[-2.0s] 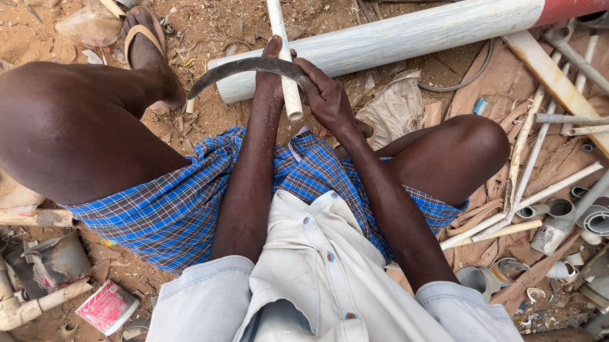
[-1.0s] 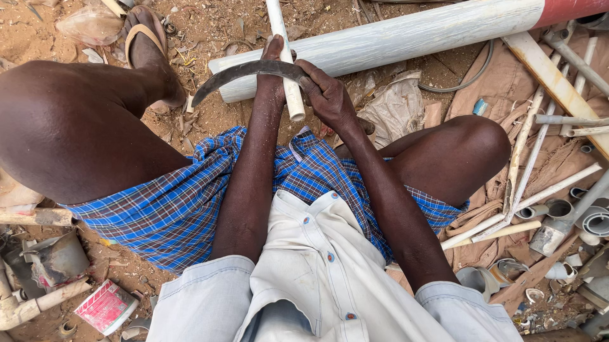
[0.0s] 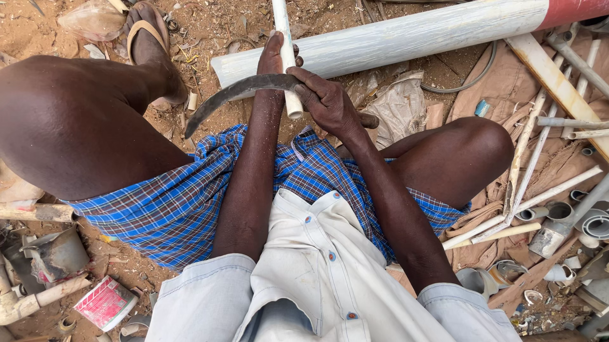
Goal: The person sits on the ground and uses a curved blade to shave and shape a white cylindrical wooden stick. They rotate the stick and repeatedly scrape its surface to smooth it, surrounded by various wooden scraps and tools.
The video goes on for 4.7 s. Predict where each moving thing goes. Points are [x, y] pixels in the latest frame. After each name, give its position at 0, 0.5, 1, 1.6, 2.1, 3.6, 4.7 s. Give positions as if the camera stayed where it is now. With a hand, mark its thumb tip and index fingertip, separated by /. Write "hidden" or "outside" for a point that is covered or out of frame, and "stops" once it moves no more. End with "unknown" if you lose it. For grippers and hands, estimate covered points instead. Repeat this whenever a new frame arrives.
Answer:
curved sickle with wooden handle: [281, 82] [287, 75] [293, 68] [287, 73] [287, 72] [289, 72] [291, 83]
right hand: [294, 87]/[290, 65] [300, 85]/[297, 65] [307, 77]/[303, 59] [300, 83]/[297, 63] [303, 82]/[299, 63] [305, 81]/[301, 66] [299, 87]/[296, 69]

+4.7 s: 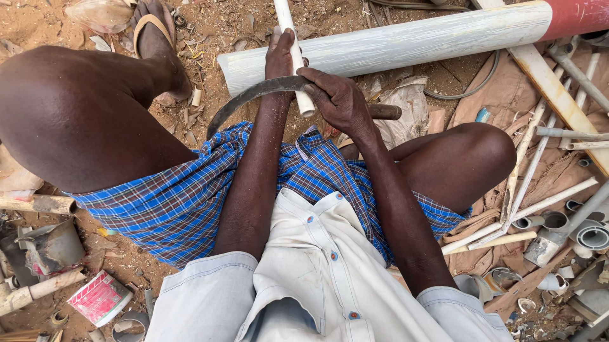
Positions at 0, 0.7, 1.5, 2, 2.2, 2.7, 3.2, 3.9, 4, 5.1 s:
curved sickle with wooden handle: [298, 84] [296, 76] [298, 72] [295, 76] [295, 81] [298, 58] [298, 49] [290, 84] [290, 85] [297, 80]
left hand: [289, 32]/[291, 31] [288, 31]/[284, 31] [286, 30]/[287, 28] [287, 28]/[284, 26] [288, 27]/[291, 30] [275, 25]/[287, 26] stops
right hand: [306, 88]/[304, 69] [308, 83]/[305, 64] [310, 80]/[308, 61] [309, 84]/[306, 64] [308, 89]/[304, 71] [321, 74]/[318, 53] [323, 71]/[317, 55] [305, 94]/[302, 75] [305, 94]/[303, 76] [311, 90]/[310, 71]

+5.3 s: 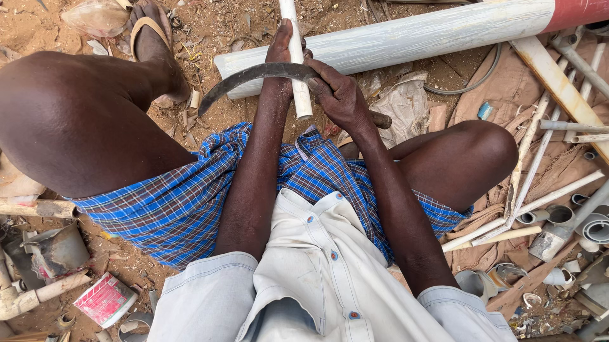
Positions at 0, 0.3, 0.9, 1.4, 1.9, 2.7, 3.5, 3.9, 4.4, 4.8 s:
curved sickle with wooden handle: [293, 70] [296, 72] [302, 73] [299, 82] [299, 76] [302, 81] [301, 75] [301, 81] [301, 77] [308, 67]

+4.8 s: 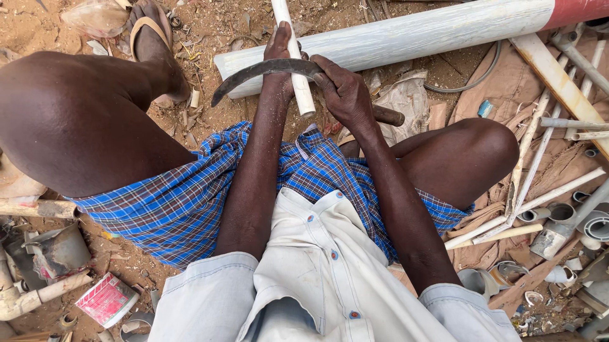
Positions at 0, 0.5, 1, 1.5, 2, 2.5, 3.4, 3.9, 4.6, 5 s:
curved sickle with wooden handle: [305, 67] [296, 67] [295, 75] [299, 74] [301, 67] [301, 75] [302, 67] [299, 75] [302, 60] [298, 67]
left hand: [281, 21]/[291, 26] [279, 19]/[289, 24] [282, 20]/[290, 22] [285, 21]/[285, 20] [278, 11]/[287, 6] [283, 7]/[293, 3] [295, 10]/outside [290, 11]/[296, 4] [288, 9]/[304, 5] [284, 10]/[300, 12]

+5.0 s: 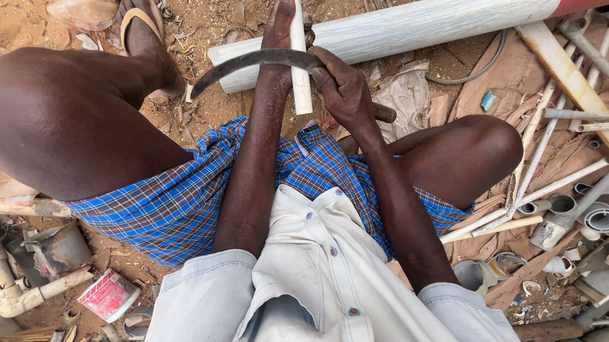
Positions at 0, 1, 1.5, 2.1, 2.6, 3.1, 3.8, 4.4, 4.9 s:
thin white pipe: [298, 46] [289, 40] [277, 31] [293, 22] [308, 26] [334, 36] [334, 42] [317, 35] outside
curved sickle with wooden handle: [298, 59] [298, 59] [298, 67] [366, 27] [390, 27] [430, 22] [403, 22] [361, 22] [407, 22]
left hand: outside/[300, 0] [270, 10]/[281, 18] [259, 10]/[270, 14] [272, 13]/[295, 14] [297, 20]/[311, 25] [322, 28]/[341, 35] [320, 44]/[329, 48] [335, 59]/[338, 28] outside
right hand: [314, 73]/[314, 51] [312, 75]/[314, 48] [306, 87]/[311, 57] [370, 47]/[369, 24] [384, 47]/[392, 19] [418, 38]/[433, 14] [386, 34]/[408, 10] [352, 43]/[369, 20] [411, 27]/[410, 5]

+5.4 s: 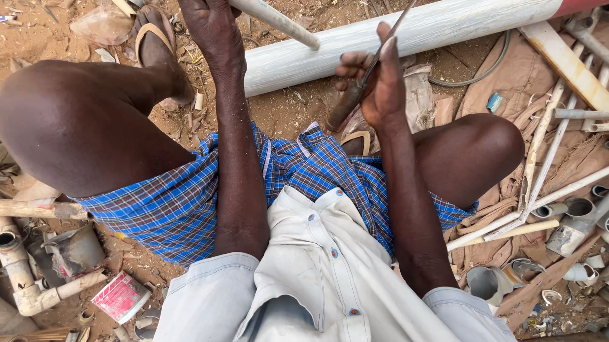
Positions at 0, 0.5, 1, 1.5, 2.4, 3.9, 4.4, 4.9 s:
thin white pipe: [266, 14] [259, 19] [285, 30] [277, 25] [264, 7] outside [358, 37] [249, 60]
curved sickle with wooden handle: [385, 43] [313, 68] [337, 52] [325, 49] [350, 63] [427, 39] [402, 45] [325, 68]
left hand: outside outside [220, 8]/[223, 8] outside/[271, 11] [278, 7]/outside outside [296, 16]/[297, 3] [139, 3]/outside
right hand: [385, 51]/[372, 33] [320, 85]/[320, 66] [333, 80]/[329, 72] [324, 74]/[322, 61] [356, 91]/[344, 79] [409, 58]/[413, 38] [393, 55]/[404, 28] [337, 97]/[336, 82]

